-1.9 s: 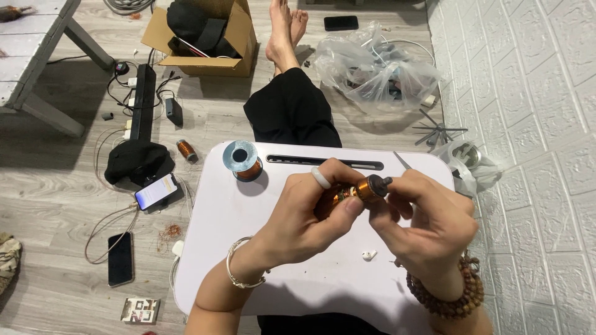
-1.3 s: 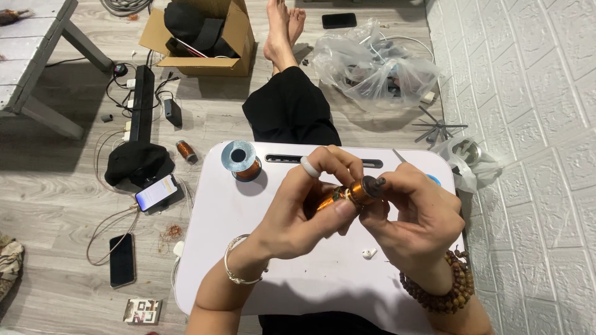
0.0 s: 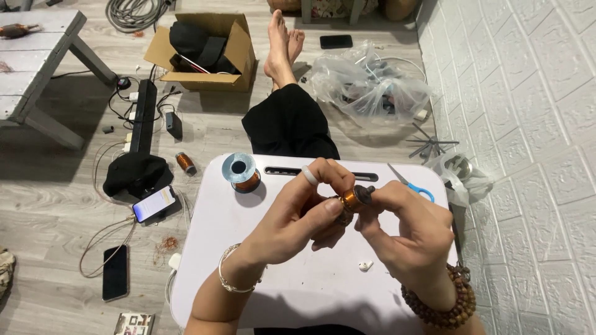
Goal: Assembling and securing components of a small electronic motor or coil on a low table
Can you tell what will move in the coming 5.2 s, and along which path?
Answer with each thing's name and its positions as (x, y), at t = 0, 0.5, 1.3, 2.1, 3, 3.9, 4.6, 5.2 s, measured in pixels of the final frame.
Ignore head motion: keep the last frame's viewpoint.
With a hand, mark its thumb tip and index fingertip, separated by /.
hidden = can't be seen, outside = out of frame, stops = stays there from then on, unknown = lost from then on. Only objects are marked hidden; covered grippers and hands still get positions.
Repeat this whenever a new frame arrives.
copper-wound motor armature: (346, 204) (334, 206) (342, 219) (342, 215) (342, 214) stops
left hand: (338, 208)/(341, 198) (324, 206)/(331, 195) (329, 214)/(342, 205) (335, 216)/(338, 205) (339, 219)/(340, 206) (341, 220)/(341, 205) (341, 220)/(341, 206) (341, 214)/(340, 202)
right hand: (357, 216)/(360, 202) (382, 193)/(382, 190) (359, 245)/(365, 237) (357, 239)/(368, 215) (357, 237)/(369, 207) (351, 241)/(365, 205) (355, 236)/(367, 207) (353, 234)/(366, 229)

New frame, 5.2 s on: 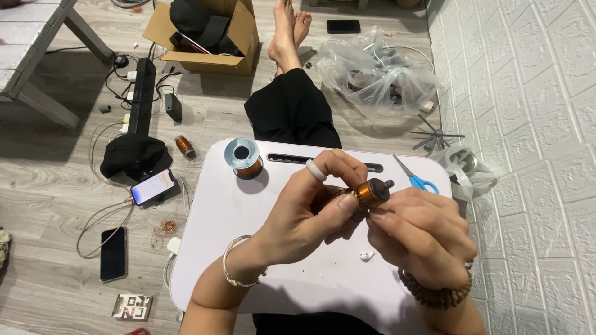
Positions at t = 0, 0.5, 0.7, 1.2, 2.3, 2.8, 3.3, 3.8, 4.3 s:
left hand: (354, 201)/(354, 189) (356, 202)/(353, 191) (356, 205)/(354, 190) (358, 211)/(351, 195) (352, 204)/(351, 192) (350, 197)/(353, 187) (354, 199)/(357, 190) (338, 194)/(348, 185) (334, 191)/(344, 180)
right hand: (364, 223)/(378, 218) (357, 210)/(376, 211) (367, 201)/(378, 214) (377, 201)/(378, 209) (373, 210)/(378, 195) (373, 212)/(377, 196) (380, 214)/(386, 196) (383, 213)/(382, 197) (382, 214)/(389, 202)

